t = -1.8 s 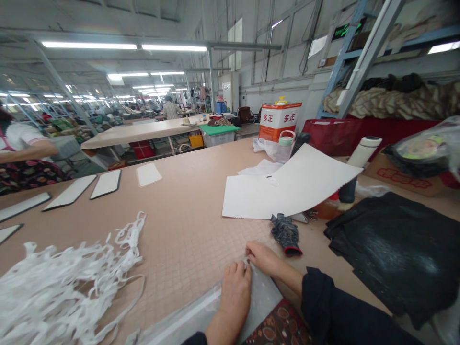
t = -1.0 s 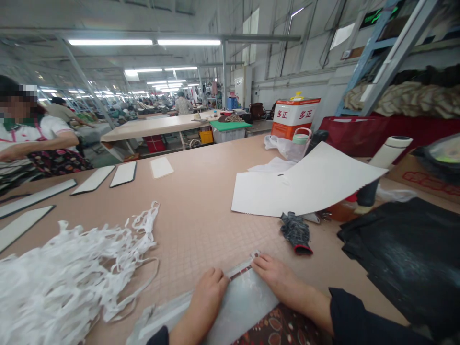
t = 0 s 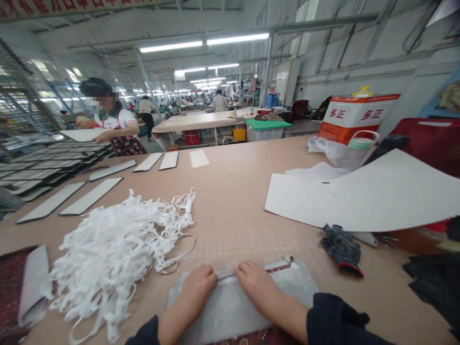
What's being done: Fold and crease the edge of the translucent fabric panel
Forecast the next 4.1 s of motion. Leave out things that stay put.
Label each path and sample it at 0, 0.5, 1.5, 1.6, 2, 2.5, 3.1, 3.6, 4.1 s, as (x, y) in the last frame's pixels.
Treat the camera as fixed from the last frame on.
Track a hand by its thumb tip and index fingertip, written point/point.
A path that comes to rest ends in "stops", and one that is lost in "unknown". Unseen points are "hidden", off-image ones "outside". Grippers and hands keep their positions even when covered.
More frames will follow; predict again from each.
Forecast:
translucent-backed red patterned fabric panel: (234, 311) (239, 313) (246, 310) (250, 307) (233, 316) (229, 319) stops
left hand: (212, 282)/(214, 287) (195, 296)/(199, 293) (183, 309)/(190, 300) (179, 310)/(189, 301) (174, 308)/(176, 296) (172, 303)/(169, 292) (176, 305)/(183, 301) (175, 311)/(185, 293) (174, 309)/(184, 292)
right hand: (242, 278)/(238, 280) (298, 279)/(283, 275) (205, 307)/(199, 304) (218, 301)/(211, 302) (207, 290)/(203, 293) (193, 299)/(181, 297) (186, 285)/(180, 293) (182, 287)/(178, 292) (185, 281)/(180, 284)

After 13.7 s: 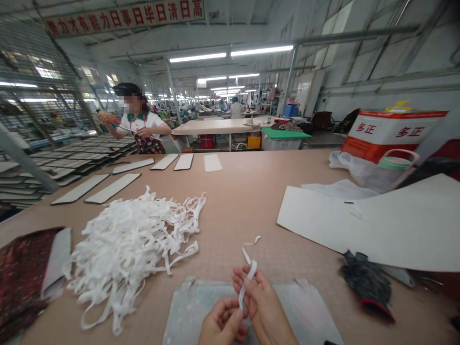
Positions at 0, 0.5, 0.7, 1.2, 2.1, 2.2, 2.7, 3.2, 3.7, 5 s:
translucent-backed red patterned fabric panel: (248, 321) (248, 321) (248, 321) (236, 324) (243, 324) (244, 324) (254, 323) (265, 319) (278, 318) (281, 318)
white tape strip: (250, 273) (240, 286) (235, 296) (234, 298) (238, 292) (239, 292) (235, 291) (240, 290) (243, 286) (243, 286)
left hand: (239, 307)/(244, 308) (198, 295)/(195, 307) (183, 297)/(184, 303) (182, 296)/(185, 296) (180, 315)/(203, 293) (180, 318)/(206, 295) (231, 304)/(246, 291) (243, 301)/(257, 290) (268, 299)/(276, 292) (269, 301)/(276, 291)
right hand: (247, 278)/(245, 271) (282, 274)/(278, 270) (277, 296)/(275, 291) (276, 299)/(274, 297) (275, 293)/(274, 295) (275, 292)/(274, 296) (276, 291)/(274, 296) (288, 289)/(283, 292) (308, 287)/(302, 284) (312, 289)/(301, 284)

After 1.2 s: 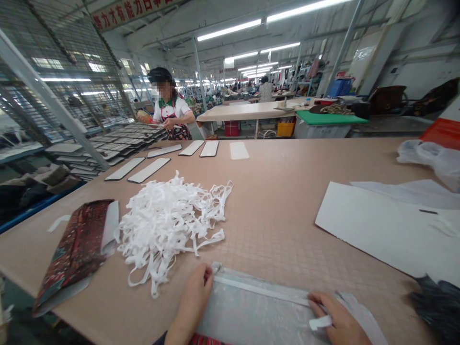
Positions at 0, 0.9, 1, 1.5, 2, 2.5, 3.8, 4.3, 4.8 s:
translucent-backed red patterned fabric panel: (262, 316) (271, 320) (272, 320) (283, 322) (296, 321) (311, 324) (316, 325) (274, 319) (299, 319)
white tape strip: (262, 291) (267, 287) (267, 287) (263, 285) (268, 285) (272, 282) (272, 282) (276, 293) (289, 288)
left hand: (209, 277)/(212, 277) (207, 294)/(229, 279) (208, 297)/(232, 282) (259, 298)/(275, 288) (273, 298)/(288, 289) (302, 303)/(311, 297) (303, 306)/(311, 296) (213, 297)/(225, 283) (243, 282)/(252, 281)
right hand: (311, 305)/(308, 301) (312, 299)/(309, 300) (311, 298)/(309, 300) (313, 297)/(309, 301) (327, 298)/(321, 299) (356, 303)/(347, 297) (362, 306)/(346, 297) outside/(342, 315) (367, 312)/(360, 311)

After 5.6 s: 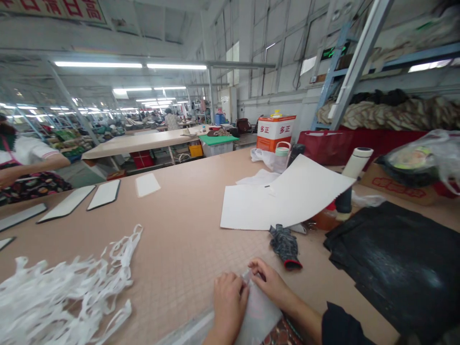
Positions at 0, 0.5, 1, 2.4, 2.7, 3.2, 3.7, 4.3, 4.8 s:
translucent-backed red patterned fabric panel: (252, 321) (253, 322) (255, 322) (237, 342) outside outside outside outside outside
left hand: (244, 287)/(245, 290) (243, 295)/(249, 283) (243, 295)/(249, 282) (224, 316)/(230, 309) outside/(190, 342) outside outside outside outside
right hand: (255, 278)/(250, 268) (253, 276)/(251, 280) (252, 275)/(249, 276) (252, 302)/(241, 295) (256, 301)/(241, 298) (204, 335)/outside outside outside outside

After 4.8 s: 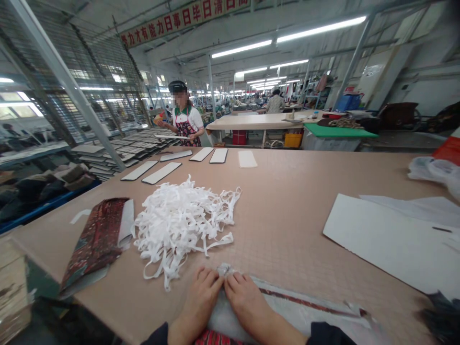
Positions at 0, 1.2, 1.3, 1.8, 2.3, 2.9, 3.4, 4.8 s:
translucent-backed red patterned fabric panel: (280, 321) (265, 318) (265, 317) (265, 317) (263, 316) (264, 316) (274, 326) (298, 327)
left hand: (217, 284)/(225, 281) (218, 278)/(215, 265) (217, 277)/(214, 265) (214, 285)/(222, 283) (212, 287)/(224, 275) (214, 285)/(225, 275) (219, 281)/(227, 278) (241, 287)/(249, 283)
right hand: (230, 296)/(225, 286) (231, 272)/(221, 271) (229, 271)/(221, 272) (225, 270)/(220, 275) (225, 269)/(220, 270) (224, 269)/(220, 265) (240, 279)/(236, 282) (374, 330)/(354, 318)

